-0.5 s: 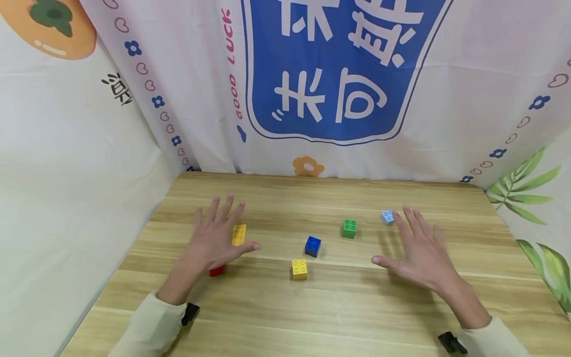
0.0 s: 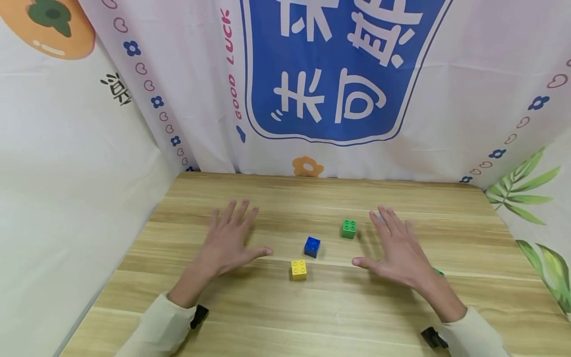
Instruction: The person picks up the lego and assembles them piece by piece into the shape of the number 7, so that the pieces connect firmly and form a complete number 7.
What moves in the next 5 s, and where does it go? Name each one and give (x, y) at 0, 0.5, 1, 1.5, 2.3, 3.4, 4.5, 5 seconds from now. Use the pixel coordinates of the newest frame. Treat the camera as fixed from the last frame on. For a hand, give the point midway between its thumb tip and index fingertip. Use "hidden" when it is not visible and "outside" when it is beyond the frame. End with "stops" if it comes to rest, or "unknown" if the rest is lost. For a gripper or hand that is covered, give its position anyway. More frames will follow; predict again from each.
yellow square brick: (299, 270) (299, 270) (299, 270) (299, 270) (299, 269) (312, 249) stops
dark blue square brick: (312, 247) (312, 247) (312, 247) (312, 247) (313, 246) (323, 233) (317, 234) (318, 235)
left hand: (256, 228) (268, 236) (281, 247) (286, 257) (288, 269) (302, 248) (303, 242) (304, 242)
right hand: (355, 234) (333, 235) (317, 237) (308, 239) (305, 244) (316, 230) (309, 232) (310, 234)

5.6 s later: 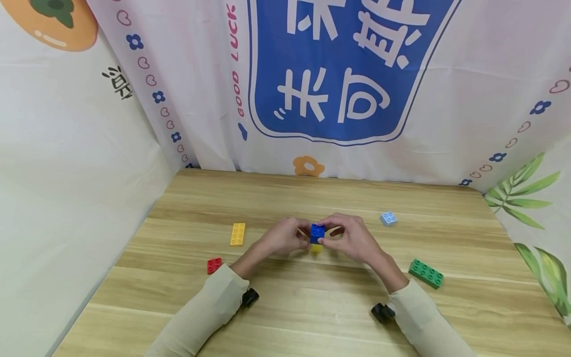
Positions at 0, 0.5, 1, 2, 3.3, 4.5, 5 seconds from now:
green square brick: hidden hidden hidden hidden (349, 229) (340, 223) (336, 220)
right hand: (309, 233) (310, 234) (311, 234) (311, 235) (340, 226) (333, 220) (329, 217)

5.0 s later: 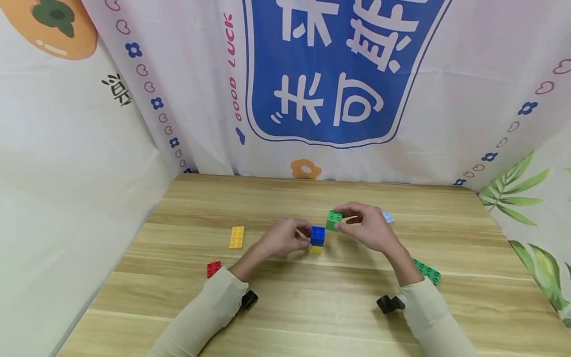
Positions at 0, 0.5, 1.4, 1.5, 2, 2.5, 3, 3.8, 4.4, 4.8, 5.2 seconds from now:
green square brick: (334, 220) (327, 220) (320, 226) stops
right hand: (327, 217) (321, 218) (312, 225) (312, 226) (312, 225) (312, 225) (312, 226) (311, 226) (312, 226) (312, 226) (313, 230)

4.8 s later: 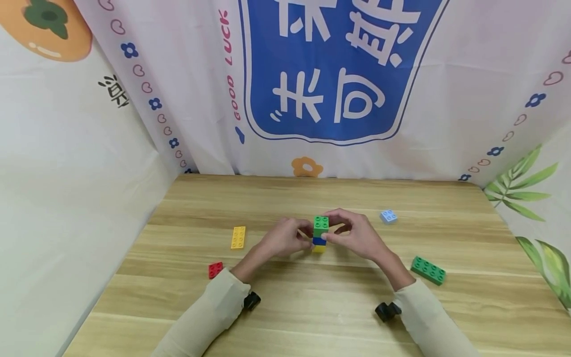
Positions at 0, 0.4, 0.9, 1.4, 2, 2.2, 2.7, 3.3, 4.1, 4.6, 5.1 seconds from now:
long flat yellow brick: (238, 237) (238, 237) (238, 237) (238, 237) (238, 237) (238, 237) (238, 237) (241, 236) (246, 234) (255, 226) (264, 222)
left hand: (307, 241) (307, 241) (306, 240) (279, 223) (245, 223) (240, 225) (230, 239) (236, 240) (234, 237) (244, 228) (253, 223)

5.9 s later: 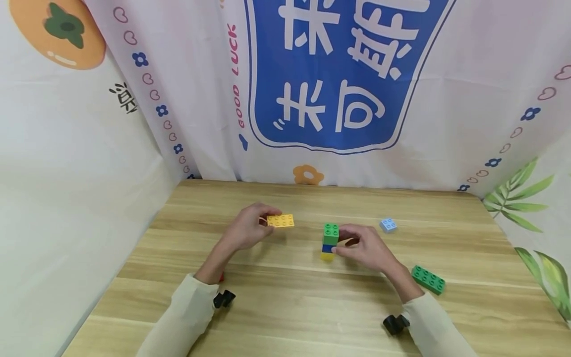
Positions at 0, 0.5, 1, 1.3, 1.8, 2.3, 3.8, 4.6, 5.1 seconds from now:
long flat yellow brick: (280, 220) (299, 219) (316, 224) (321, 225) stops
left hand: (270, 222) (289, 221) (306, 225) (310, 226) (315, 228) stops
right hand: (323, 242) (323, 241) (323, 241) (323, 240) (324, 239) (323, 240) (326, 227) stops

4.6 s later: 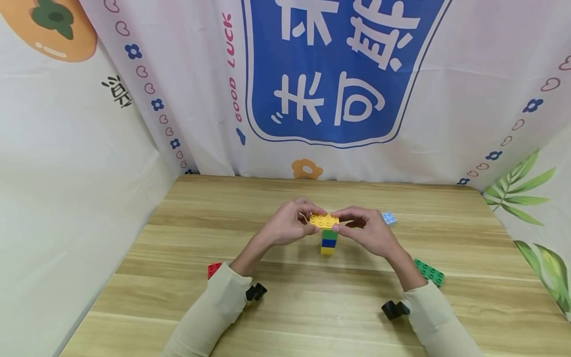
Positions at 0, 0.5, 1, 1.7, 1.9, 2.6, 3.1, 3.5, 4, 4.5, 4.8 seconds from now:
left hand: (314, 223) (314, 224) (314, 223) (306, 223) (293, 222) (242, 234) (221, 244) (212, 252) (209, 261) (208, 270) (210, 268)

